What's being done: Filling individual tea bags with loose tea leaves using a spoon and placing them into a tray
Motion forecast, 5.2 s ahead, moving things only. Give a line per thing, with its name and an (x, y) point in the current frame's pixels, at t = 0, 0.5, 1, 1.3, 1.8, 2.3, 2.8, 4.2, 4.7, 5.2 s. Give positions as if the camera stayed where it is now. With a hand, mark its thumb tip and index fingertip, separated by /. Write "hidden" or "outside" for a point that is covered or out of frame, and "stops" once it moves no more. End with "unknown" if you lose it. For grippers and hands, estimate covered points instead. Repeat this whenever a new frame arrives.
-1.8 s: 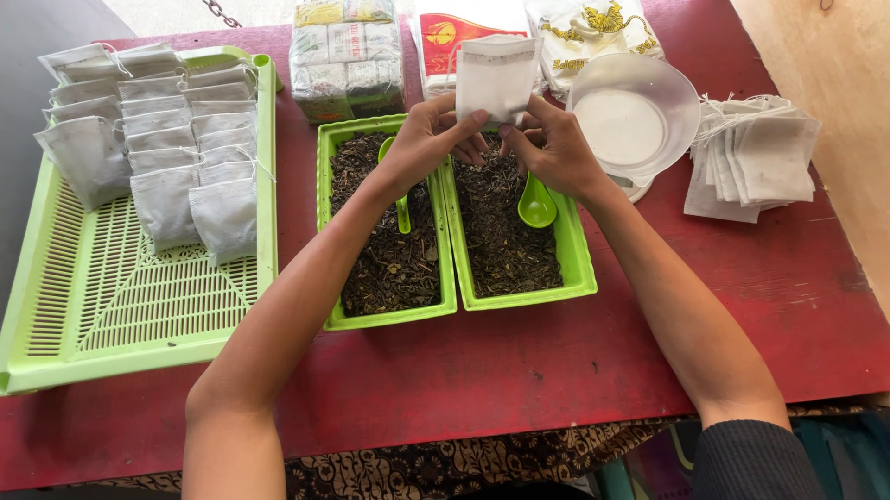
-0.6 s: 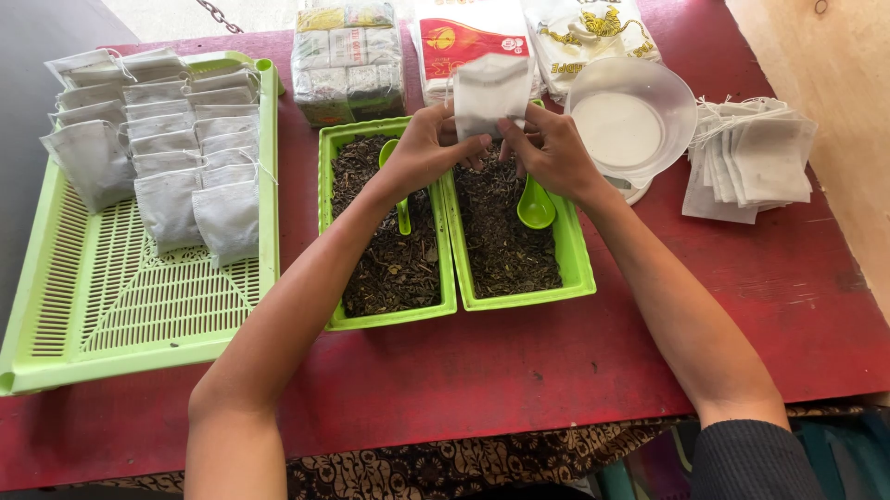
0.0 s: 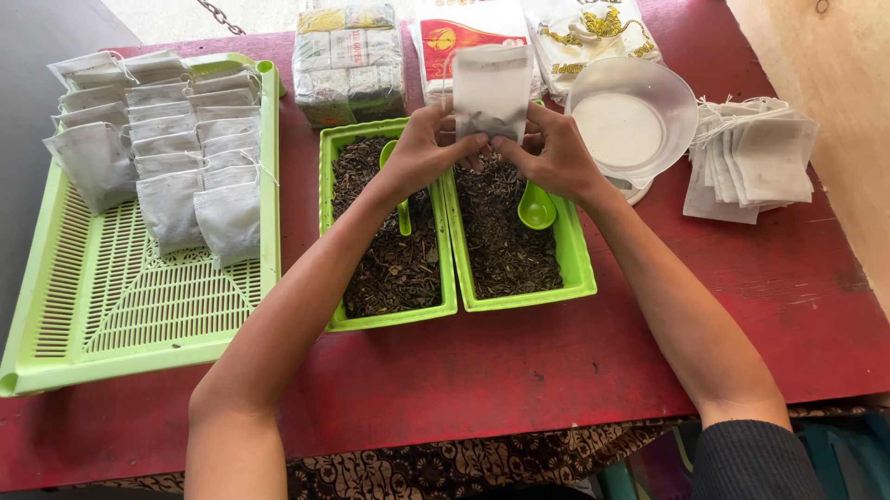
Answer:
white drawstring tea bag: (491, 92) (489, 110) (507, 100) (494, 131) (494, 134) (489, 133) (487, 123) stops
green plastic spoon: (535, 201) (535, 201) (535, 201) (535, 201) (535, 201) (535, 201) (533, 208) (534, 135) (539, 141) (526, 151)
left hand: (489, 140)/(488, 114) (489, 138)/(484, 101) (480, 123)/(485, 104) (481, 141)/(481, 108) (479, 125)/(484, 114) (473, 118)/(482, 105) (469, 113)/(478, 99) (472, 116)/(480, 105) stops
right hand: (496, 143)/(494, 129) (498, 131)/(491, 130) (514, 106)/(514, 107) (484, 143)/(510, 141) (510, 119)/(519, 89) (521, 163)/(518, 107) (532, 212)/(508, 139) (546, 115)/(540, 111) (549, 120)/(542, 113) (536, 130)/(531, 129)

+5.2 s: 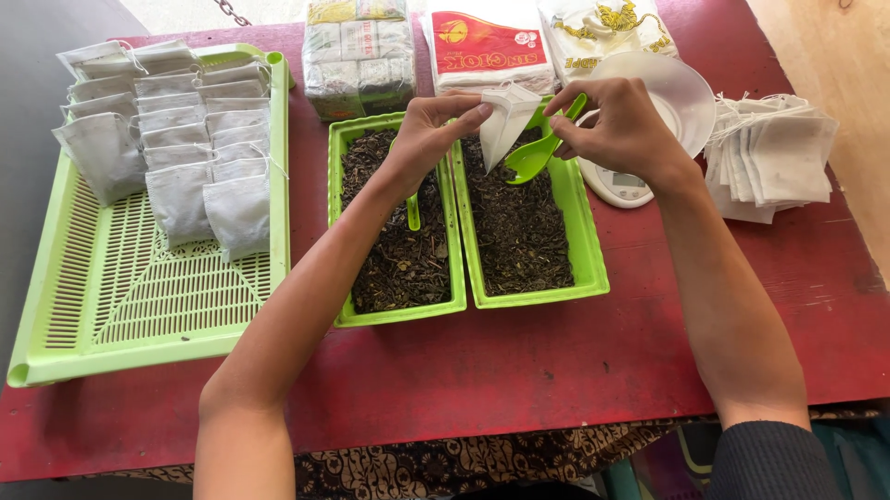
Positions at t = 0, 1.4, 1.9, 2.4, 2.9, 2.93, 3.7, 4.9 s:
green plastic spoon: (542, 147) (569, 71) (573, 70) (574, 139) (559, 166) (559, 166) (553, 171) (575, 58)
right hand: (552, 125)/(547, 125) (594, 44)/(602, 40) (595, 50)/(587, 45) (571, 128)/(571, 114) (555, 150)/(560, 145) (555, 150)/(560, 145) (556, 151)/(558, 152) (601, 37)/(609, 26)

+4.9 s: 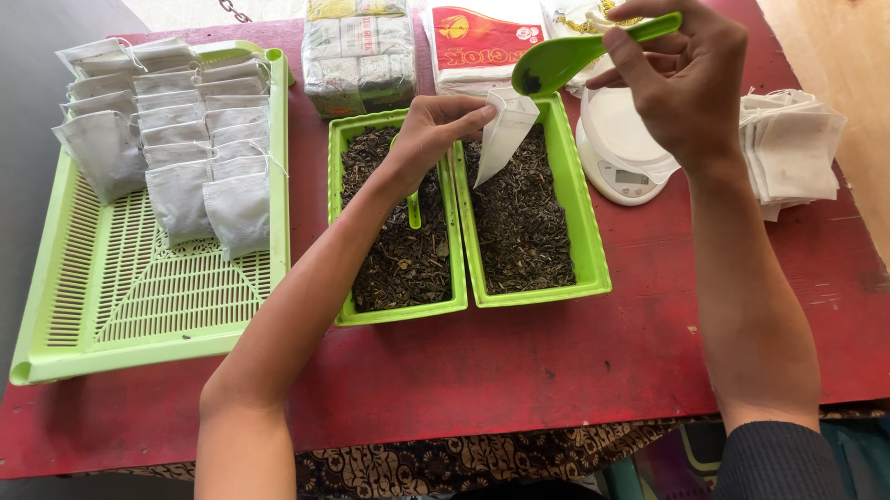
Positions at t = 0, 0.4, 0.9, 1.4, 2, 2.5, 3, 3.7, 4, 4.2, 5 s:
white drawstring tea bag: (506, 131) (505, 127) (495, 114) (495, 118) (497, 119) (498, 120) (498, 121) (502, 128) (500, 125) (499, 119) (495, 110)
green plastic spoon: (577, 53) (562, 57) (562, 105) (542, 121) (544, 117) (549, 123) (565, 100) (564, 60) (548, 75) (580, 87) (522, 165)
left hand: (494, 114)/(500, 108) (491, 110)/(499, 107) (482, 101)/(490, 95) (482, 105)/(490, 97) (484, 106)/(492, 100) (485, 106)/(493, 100) (487, 110)/(493, 102) (489, 110)/(494, 106) (485, 105)/(495, 99) (488, 106)/(495, 97) (478, 103)/(495, 94)
right hand: (604, 31)/(613, 20) (577, 57)/(584, 40) (573, 84)/(571, 67) (549, 107)/(546, 92) (553, 98)/(551, 91) (562, 105)/(559, 96) (577, 80)/(578, 73) (594, 38)/(597, 38) (567, 75)/(560, 63) (605, 50)/(594, 35) (510, 130)/(518, 127)

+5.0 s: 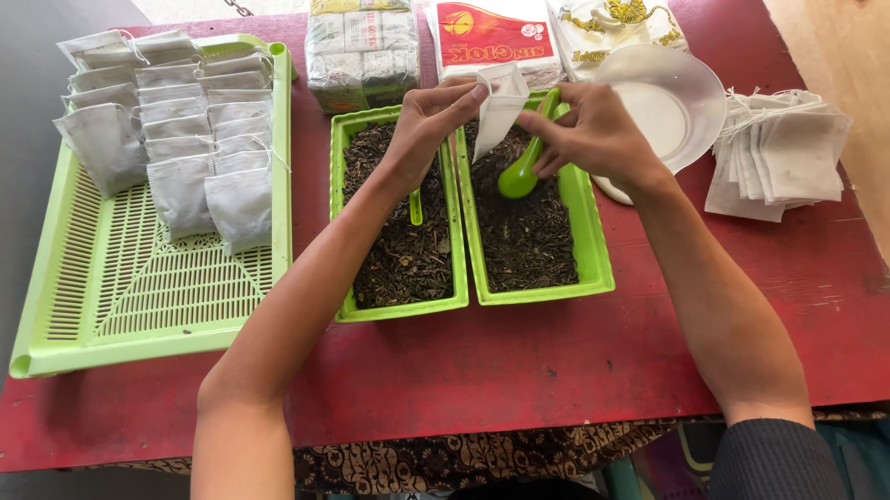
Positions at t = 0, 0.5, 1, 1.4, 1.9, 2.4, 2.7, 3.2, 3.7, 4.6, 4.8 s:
green plastic spoon: (527, 161) (529, 210) (527, 130) (571, 128) (562, 131) (563, 124) (557, 145) (537, 140) (548, 134) (548, 120) (547, 128)
left hand: (484, 98)/(501, 90) (484, 93)/(496, 88) (482, 92)/(497, 87) (491, 95)/(503, 91) (497, 101)/(505, 94) (498, 95)/(505, 92) (501, 74)/(504, 68) (481, 91)/(484, 89) (478, 98)/(483, 92) stops
right hand: (515, 125)/(523, 123) (515, 179)/(517, 184) (547, 89)/(542, 98) (576, 96)/(563, 89) (569, 132)/(539, 122) (572, 138)/(564, 126) (571, 143)/(574, 141) (542, 139)/(561, 140) (555, 137)/(566, 137) (570, 121)/(557, 107) (566, 125)/(559, 113)

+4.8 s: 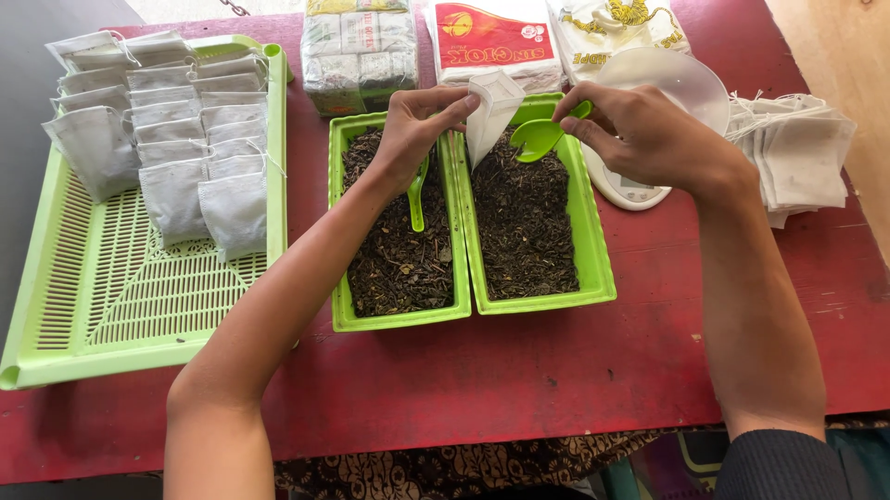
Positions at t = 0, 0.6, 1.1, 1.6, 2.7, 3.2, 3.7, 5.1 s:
white drawstring tea bag: (491, 112) (491, 115) (495, 120) (496, 122) (489, 108) (477, 111) (491, 125) (507, 87)
green plastic spoon: (548, 133) (558, 126) (591, 57) (565, 65) (534, 126) (548, 129) (549, 180) (535, 175)
left hand: (477, 103)/(482, 97) (474, 102)/(480, 97) (480, 108)/(484, 103) (481, 107)/(485, 105) (476, 108)/(473, 101) (464, 100)/(463, 86) (473, 112)/(491, 99) (497, 123)/(495, 103)
right hand: (568, 131)/(561, 118) (582, 108)/(578, 108) (632, 45)/(627, 45) (594, 78)/(593, 59) (552, 131)/(556, 115) (559, 117)/(564, 114) (521, 144)/(523, 133) (507, 131)/(512, 109)

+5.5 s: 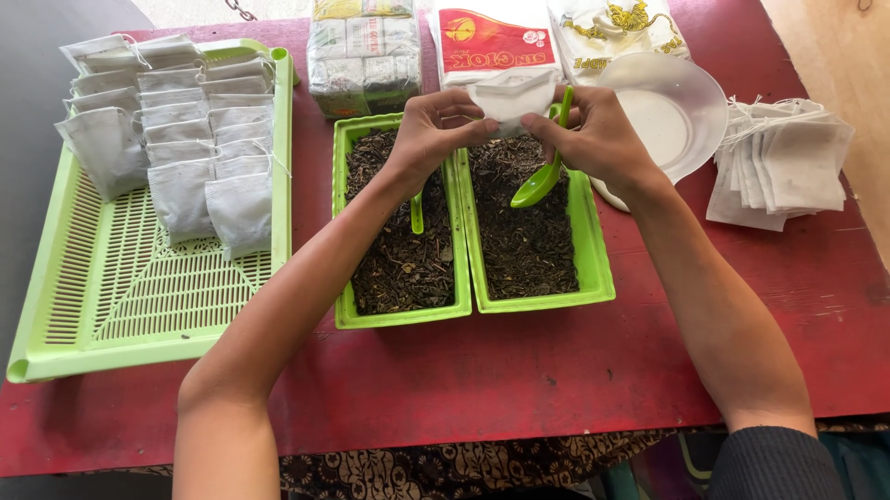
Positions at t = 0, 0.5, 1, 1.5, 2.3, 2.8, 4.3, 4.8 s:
white drawstring tea bag: (512, 101) (515, 96) (505, 124) (499, 119) (497, 123) (500, 120) (504, 138) (503, 135)
green plastic spoon: (544, 172) (549, 164) (528, 178) (569, 166) (571, 121) (547, 118) (579, 78) (559, 76)
left hand: (495, 132)/(488, 116) (489, 116)/(499, 103) (490, 122)/(490, 115) (488, 112)/(485, 107) (481, 109)/(487, 96) (482, 115)/(490, 102) (493, 127)/(493, 119) (490, 119)/(491, 111)
right hand: (522, 122)/(527, 119) (523, 120)/(524, 114) (495, 151)/(513, 153) (547, 136)/(550, 136) (571, 98)/(578, 98) (551, 99)/(557, 99) (604, 41)/(609, 49) (570, 71)/(577, 66)

